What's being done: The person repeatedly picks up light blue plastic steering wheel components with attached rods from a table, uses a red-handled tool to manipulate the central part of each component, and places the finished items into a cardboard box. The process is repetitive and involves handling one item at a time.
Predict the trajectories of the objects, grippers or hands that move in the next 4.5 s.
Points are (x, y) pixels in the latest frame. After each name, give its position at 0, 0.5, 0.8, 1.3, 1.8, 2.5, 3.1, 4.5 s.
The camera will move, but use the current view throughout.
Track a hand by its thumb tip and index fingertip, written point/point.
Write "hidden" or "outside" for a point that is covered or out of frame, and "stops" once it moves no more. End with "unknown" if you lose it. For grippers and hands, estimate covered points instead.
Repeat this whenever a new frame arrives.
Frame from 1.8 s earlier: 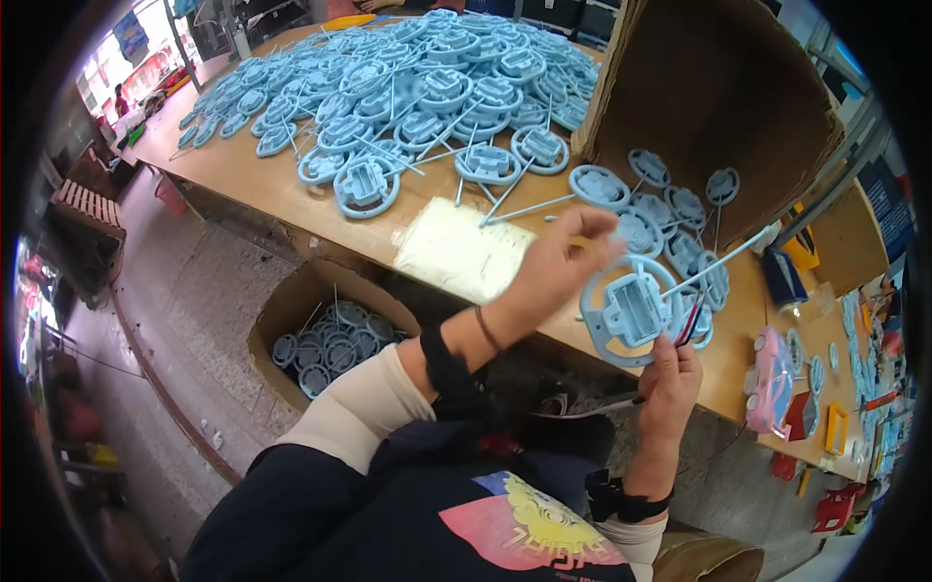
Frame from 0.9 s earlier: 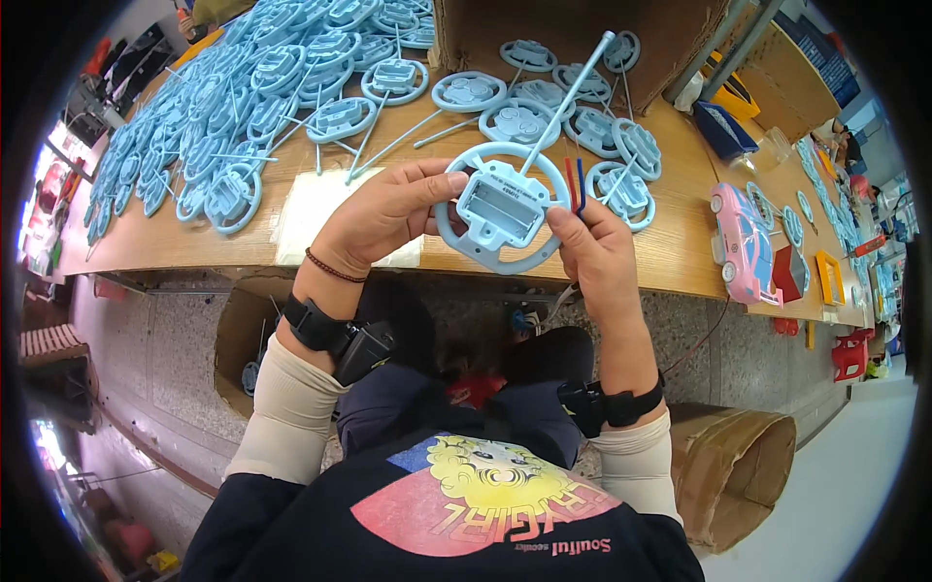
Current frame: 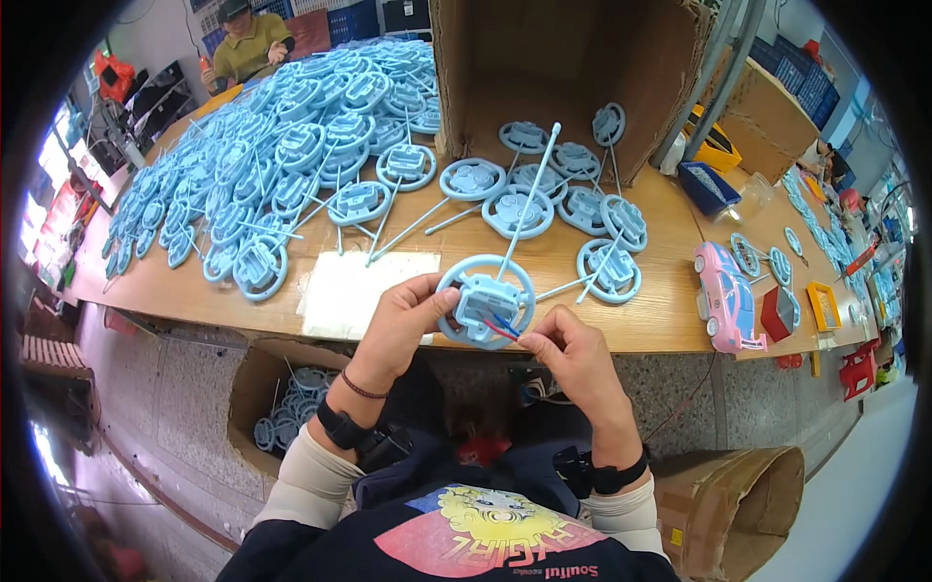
red and blue test probes with cable: (504, 330) (491, 343) (491, 342) (515, 343) (496, 355) (392, 440) (433, 402) (413, 363)
light blue steering wheel with rod: (485, 303) (483, 317) (486, 317) (212, 278) (238, 418) hidden hidden hidden
left hand: (453, 292)/(462, 283) (450, 304)/(467, 297) (452, 296)/(486, 304) (201, 296)/(208, 259) (160, 409)/(170, 383) (82, 256)/(64, 254) (266, 175)/(278, 156) (490, 272)/(489, 266)
right hand: (524, 341)/(539, 339) (514, 350)/(531, 344) (514, 351)/(532, 346) (524, 356)/(527, 350) (502, 368)/(507, 360) (401, 458)/(377, 436) (415, 427)/(418, 409) (392, 421)/(379, 378)

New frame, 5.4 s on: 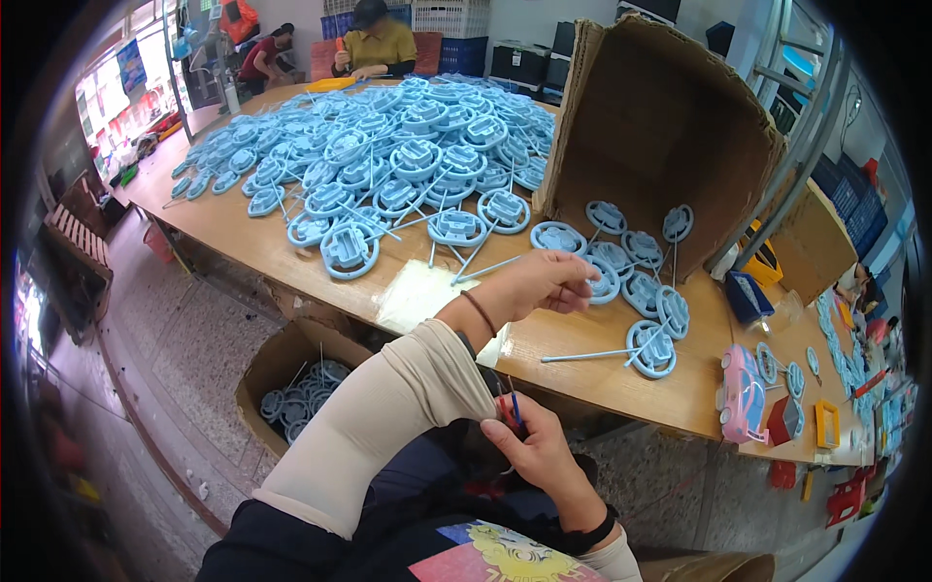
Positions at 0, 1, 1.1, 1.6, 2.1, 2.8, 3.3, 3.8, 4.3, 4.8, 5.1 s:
red and blue test probes with cable: (511, 410) (632, 333) (632, 321) (658, 291) (674, 267) (675, 272) (555, 316) (515, 353) (558, 294) (666, 286) (687, 295)
left hand: (589, 267)/(594, 278) (576, 462)/(575, 461) (571, 507)/(574, 506) (602, 531)/(605, 517) (578, 534)/(591, 520) (555, 474)/(563, 462) (605, 509)/(629, 480) (632, 424)/(634, 418) (529, 514)/(543, 491) (519, 485)/(529, 470) (554, 499)/(557, 485)
right hand: (486, 426)/(492, 414) (611, 350)/(596, 351) (616, 337)/(600, 340) (640, 302)/(628, 306) (654, 282)/(640, 287) (649, 286)/(634, 289) (536, 321)/(533, 330) (497, 354)/(501, 357) (538, 302)/(534, 307) (633, 288)/(620, 290) (658, 290)/(646, 289)

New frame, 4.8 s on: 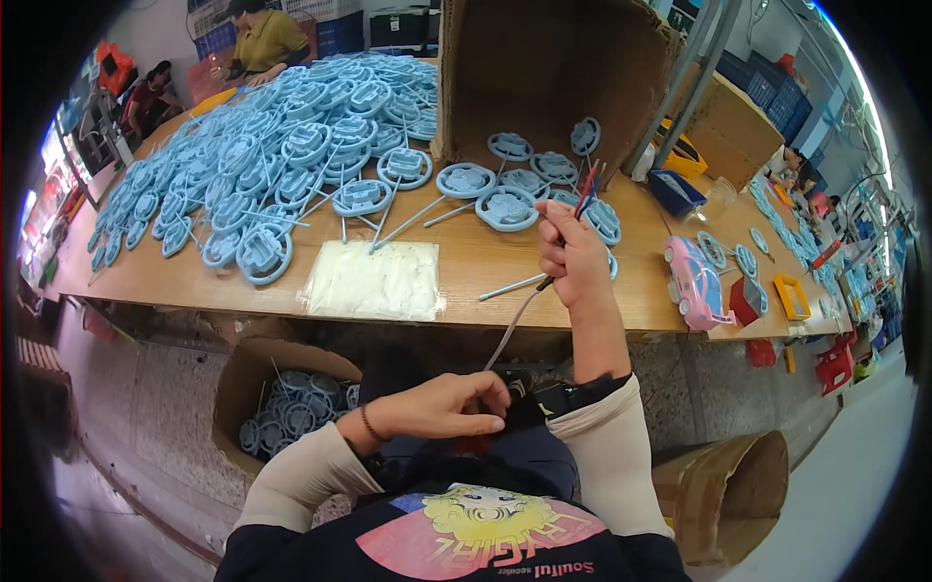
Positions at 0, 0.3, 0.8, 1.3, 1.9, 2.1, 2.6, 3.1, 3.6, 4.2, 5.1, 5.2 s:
red and blue test probes with cable: (587, 194) (612, 197) (623, 203) (625, 197) (616, 217) (629, 239) (631, 292) (630, 272) (629, 252) (641, 248) stops
light blue steering wheel with rod: (603, 221) (603, 221) (603, 221) (603, 221) (603, 221) (603, 221) (603, 221) (601, 226) (602, 203) (624, 225) (620, 239) (608, 235)
left hand: (500, 430)/(505, 411) (541, 434)/(538, 418) (545, 412)/(542, 406) (536, 389)/(533, 382) (505, 362)/(506, 348) (495, 310)/(496, 300) (594, 267)/(595, 240) (584, 255)/(609, 242) (592, 220)/(591, 203) (619, 212)/(616, 227) (626, 227)/(622, 242) (598, 221)/(603, 237)
right hand: (553, 204)/(541, 209) (580, 199)/(568, 202) (593, 203)/(582, 204) (586, 200)/(579, 201) (591, 225)/(580, 227) (627, 249)/(609, 254) (630, 310)/(626, 316) (623, 307)/(618, 309) (642, 270)/(637, 273) (633, 265)/(627, 256) (640, 247)/(631, 245) (646, 250)/(637, 249)

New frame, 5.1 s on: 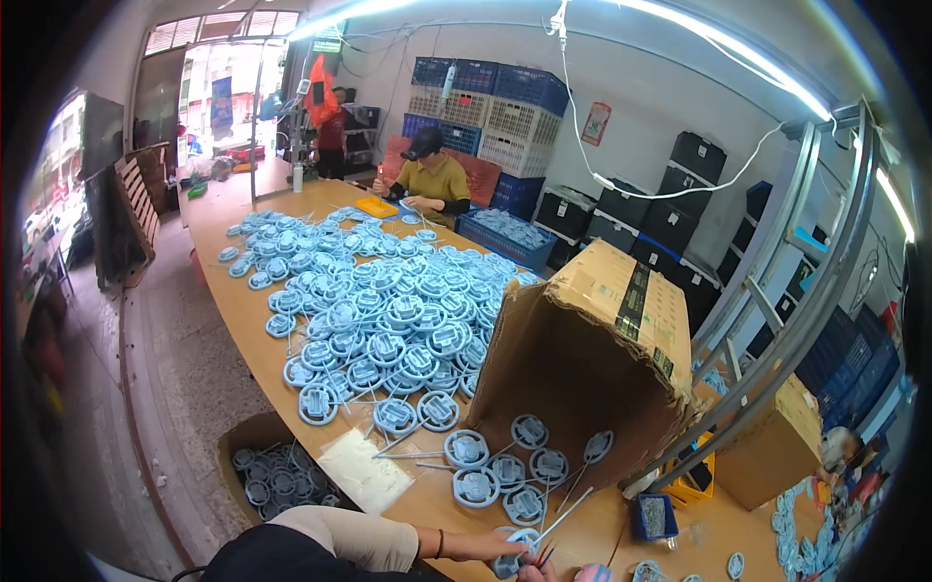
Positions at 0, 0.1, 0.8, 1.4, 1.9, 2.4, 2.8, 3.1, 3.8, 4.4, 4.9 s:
red and blue test probes with cable: (543, 557) (527, 563) outside (392, 557) (405, 552) (394, 557) (471, 569) (519, 556) hidden hidden hidden
light blue steering wheel with rod: (514, 553) (504, 547) (340, 297) (374, 507) (405, 538) (398, 546) (320, 491) (240, 461) hidden hidden hidden
light blue steering wheel with rod: (504, 547) (504, 547) (504, 547) (504, 547) (504, 547) (504, 547) (504, 547) (504, 547) (466, 551) (449, 533) (436, 517)
left hand: (529, 547)/(532, 550) (511, 533)/(517, 542) (316, 321)/(322, 298) (359, 488)/(375, 484) (395, 519)/(409, 516) (389, 522)/(409, 535) (311, 474)/(323, 475) (250, 463)/(251, 456) outside (411, 556)/(424, 548) (388, 521)/(406, 516)
right hand: (530, 564)/(529, 558) (523, 570)/(521, 565) outside (399, 569)/(411, 571) (413, 563)/(425, 566) (405, 569)/(417, 571) (449, 563)/(469, 557) (497, 564)/(521, 554) (460, 568)/(474, 571) (429, 567)/(445, 554) (418, 573)/(422, 570)

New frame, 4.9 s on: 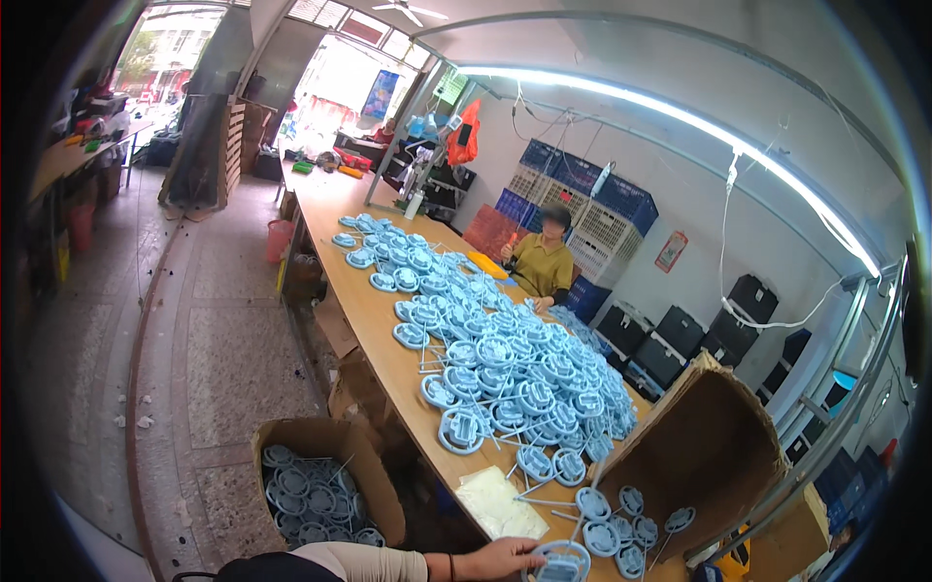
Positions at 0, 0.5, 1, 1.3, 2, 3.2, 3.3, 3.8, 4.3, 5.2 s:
light blue steering wheel with rod: (559, 565) (534, 554) (538, 573) (535, 579) (496, 553) hidden hidden hidden hidden hidden
light blue steering wheel with rod: (593, 503) (593, 503) (593, 503) (593, 503) (593, 503) (576, 501) (576, 483) (484, 252) (463, 214) (506, 244)
left hand: (543, 561)/(551, 558) (526, 541)/(532, 542) (537, 552)/(541, 553) (533, 557)/(538, 558) (489, 533)/(496, 542) (565, 503)/(572, 495) (568, 488)/(571, 480) (471, 228)/(470, 241) (451, 196)/(454, 209) (499, 230)/(503, 234)

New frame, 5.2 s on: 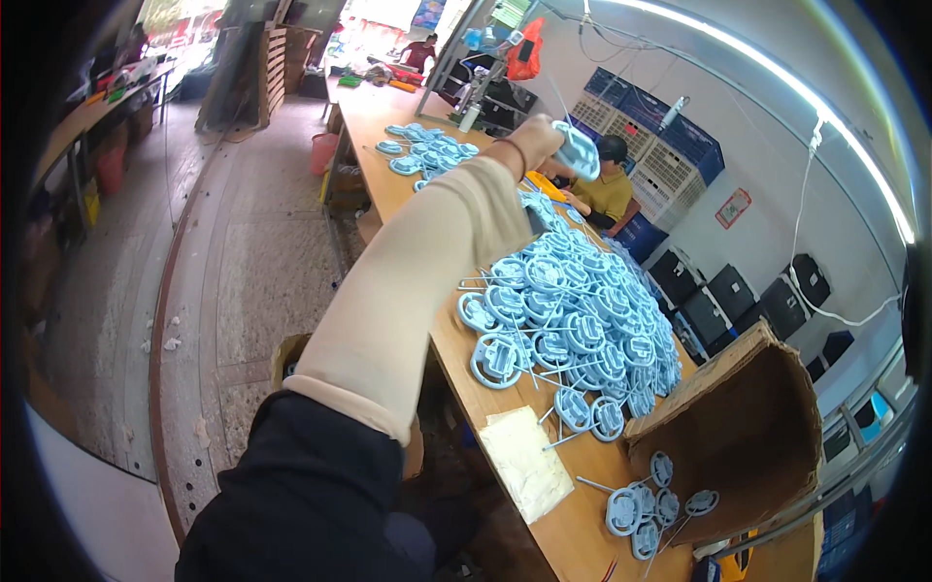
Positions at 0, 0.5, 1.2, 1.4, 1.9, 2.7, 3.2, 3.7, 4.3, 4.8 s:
red and blue test probes with cable: (609, 573) (574, 562) (568, 573) (559, 576) (542, 570) (592, 567) (584, 552) (574, 564) (547, 563) (560, 569)
light blue steering wheel with rod: (574, 151) (607, 503) (599, 566) (596, 571) (501, 499) hidden hidden hidden hidden hidden
light blue steering wheel with rod: (623, 511) (623, 511) (623, 511) (623, 511) (623, 511) (617, 495) (586, 533) (575, 548) (534, 515) (340, 425)
left hand: (566, 135)/(571, 140) (577, 479)/(579, 480) (566, 533)/(567, 539) (567, 539)/(565, 552) (458, 471)/(467, 472) (609, 512)/(619, 496) (589, 514)/(591, 514) (578, 527)/(581, 532) (540, 497)/(544, 504) (409, 431)/(406, 408)
right hand: outside outside outside outside outside outside (585, 570)/(587, 575) (578, 581)/outside (555, 579)/outside (559, 579)/outside

